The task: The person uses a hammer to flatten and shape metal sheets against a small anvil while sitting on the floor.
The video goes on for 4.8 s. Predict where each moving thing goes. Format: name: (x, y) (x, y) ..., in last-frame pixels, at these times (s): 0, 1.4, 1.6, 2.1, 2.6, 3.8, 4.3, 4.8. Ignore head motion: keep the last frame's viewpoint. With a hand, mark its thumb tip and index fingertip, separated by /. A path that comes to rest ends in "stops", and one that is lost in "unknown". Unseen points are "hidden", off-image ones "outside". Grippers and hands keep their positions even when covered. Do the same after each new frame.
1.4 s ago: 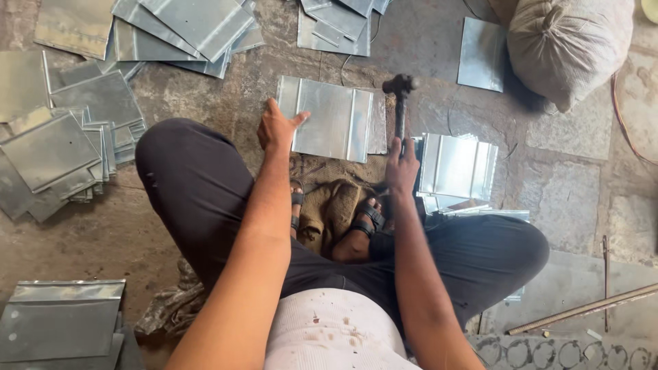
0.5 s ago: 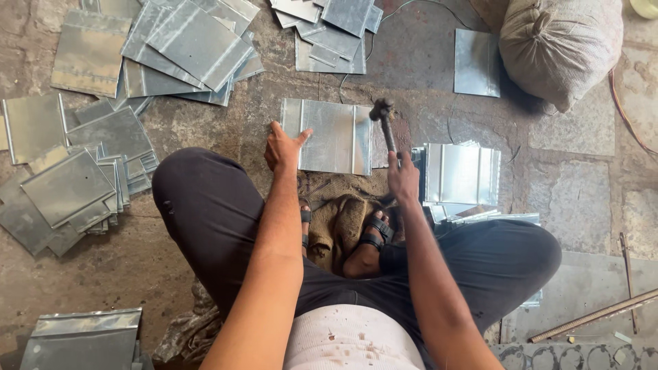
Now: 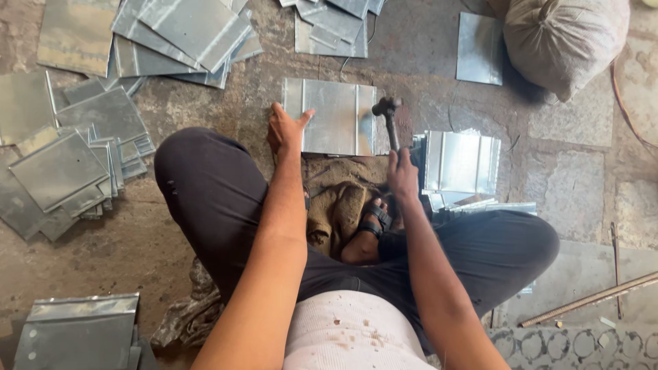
hammer: (392, 129) (387, 157) (433, 128) (371, 164) (566, 266) (551, 123) (398, 149) (486, 196)
right hand: (397, 151)/(398, 155) (387, 176)/(381, 194) (424, 177)/(403, 188) (381, 190)/(378, 202) (478, 222)/(459, 201) (481, 184)/(472, 180) (402, 188)/(395, 199) (450, 186)/(444, 176)

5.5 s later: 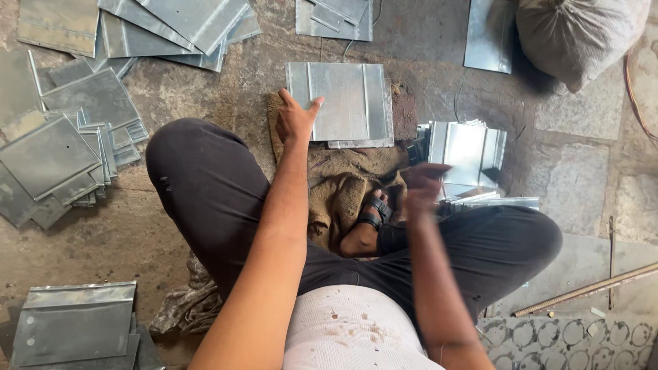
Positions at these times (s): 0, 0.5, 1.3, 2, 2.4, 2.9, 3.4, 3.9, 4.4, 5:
hammer: (463, 173) (587, 189) (578, 220) (579, 207) (463, 80) (378, 130) (572, 193) (502, 71) (392, 113) (386, 119)
ribbed metal sheet: (336, 102) (338, 106) (337, 109) (338, 112) (337, 114) (337, 113) (338, 114) (341, 118) (332, 122) (333, 123)
left hand: (321, 101)/(283, 94) (323, 105)/(284, 98) (320, 108)/(282, 101) (320, 112)/(284, 106) (319, 113)/(279, 104) (320, 111)/(281, 100) (320, 115)/(285, 111) (321, 118)/(281, 109) stops
right hand: (424, 172)/(419, 164) (494, 188)/(471, 165) (481, 172)/(477, 156) (482, 171)/(478, 154) (446, 157)/(434, 163) (388, 158)/(384, 168) (458, 162)/(443, 153) (471, 146)/(456, 147) (400, 147)/(390, 163) (385, 150)/(382, 156)

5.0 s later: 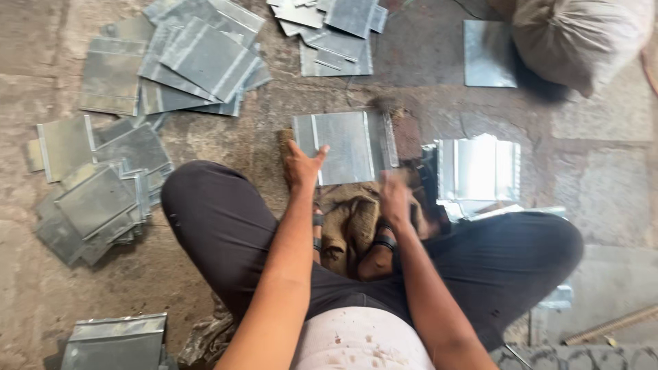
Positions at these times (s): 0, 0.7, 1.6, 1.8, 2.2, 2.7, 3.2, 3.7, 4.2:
hammer: (387, 139) (434, 128) (388, 122) (438, 76) (466, 126) (473, 94) (399, 113) (376, 149) (404, 152)
ribbed metal sheet: (339, 148) (340, 151) (340, 153) (340, 147) (342, 141) (340, 136) (335, 132) stops
left hand: (326, 149)/(289, 142) (324, 152)/(289, 147) (325, 146)/(288, 140) (323, 146)/(290, 143) (322, 139)/(288, 138) (320, 135)/(292, 139) (316, 132)/(289, 135) stops
right hand: (389, 168)/(388, 174) (428, 163)/(434, 163) (391, 153)/(386, 166) (429, 139)/(415, 150) (435, 164)/(425, 155) (447, 152)/(433, 153) (409, 154)/(402, 159) (390, 170)/(390, 172) (396, 187)/(401, 185)

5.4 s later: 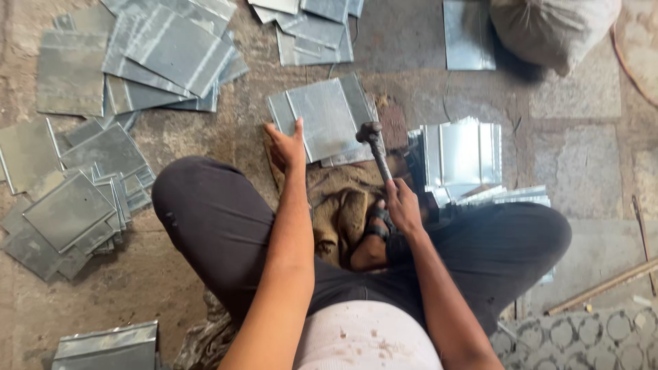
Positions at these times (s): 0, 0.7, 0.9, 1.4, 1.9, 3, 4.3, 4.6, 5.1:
hammer: (379, 157) (393, 170) (405, 170) (419, 174) (414, 178) (383, 153) (393, 144) (464, 107) (408, 122)
ribbed metal sheet: (323, 118) (323, 126) (334, 130) (378, 131) (357, 136) (321, 107) (322, 103) (327, 107) (329, 103)
left hand: (301, 119)/(275, 124) (291, 142)/(278, 148) (318, 162)/(308, 170) (344, 166)/(332, 168) (319, 129)/(299, 126) (314, 117)/(287, 117) (314, 113)/(287, 113) (317, 112)/(290, 112) (319, 111)/(294, 112)
right hand: (388, 180)/(388, 186) (399, 184)/(385, 196) (396, 180)/(389, 192) (397, 178)/(396, 181) (394, 186)/(394, 192) (384, 178)/(382, 180) (393, 175)/(394, 185) (442, 168)/(427, 181) (414, 168)/(403, 183)

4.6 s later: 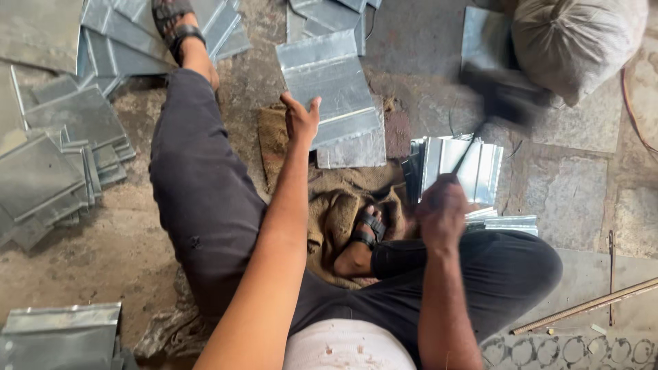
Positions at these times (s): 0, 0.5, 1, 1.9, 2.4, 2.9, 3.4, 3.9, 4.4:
hammer: (480, 125) (417, 128) (382, 151) (586, 174) (456, 112) (396, 135) (375, 153) (414, 172) (465, 214)
ribbed metal sheet: (328, 89) (331, 85) (328, 84) (332, 82) (332, 77) (335, 87) (332, 81) (337, 85) (337, 86)
left hand: (317, 94)/(287, 88) (319, 93)/(292, 88) (318, 96)/(288, 89) (318, 94)/(291, 90) (322, 92)/(295, 88) (321, 94)/(295, 90) (321, 95)/(293, 91) (322, 95)/(298, 92) (314, 96)/(300, 93)
right hand: (446, 184)/(427, 193) (415, 176)/(399, 188) (394, 184)/(384, 190) (484, 193)/(461, 181) (440, 186)/(420, 192) (409, 184)/(393, 196) (394, 188)/(381, 194) (404, 195)/(392, 191) (420, 218)/(407, 202)

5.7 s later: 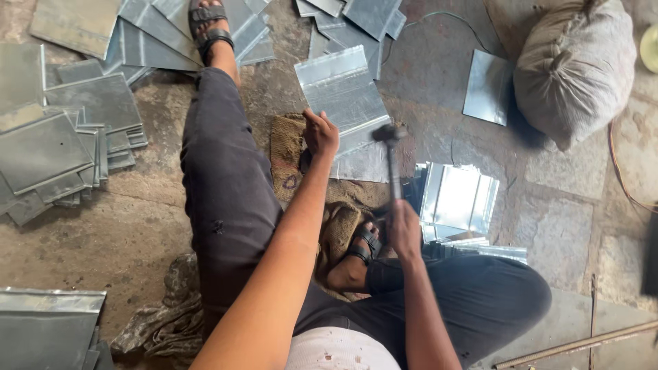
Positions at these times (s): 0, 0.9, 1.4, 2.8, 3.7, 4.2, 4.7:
hammer: (392, 162) (369, 160) (368, 166) (361, 174) (376, 164) (374, 171) (372, 178)
ribbed metal sheet: (342, 101) (345, 102) (343, 98) (342, 104) (337, 109) (359, 127) (359, 127)
left hand: (322, 109)/(309, 107) (334, 99)/(305, 94) (333, 99)/(303, 93) (327, 103)/(297, 100) (311, 124)/(289, 124) (478, 235)/(463, 204) (616, 305)/(644, 264)
right hand: (398, 198)/(388, 211) (378, 179)/(367, 189) (375, 185)/(376, 189) (368, 192)/(369, 198) (374, 180)/(369, 196) (360, 191)/(361, 200) (361, 197)/(362, 203)

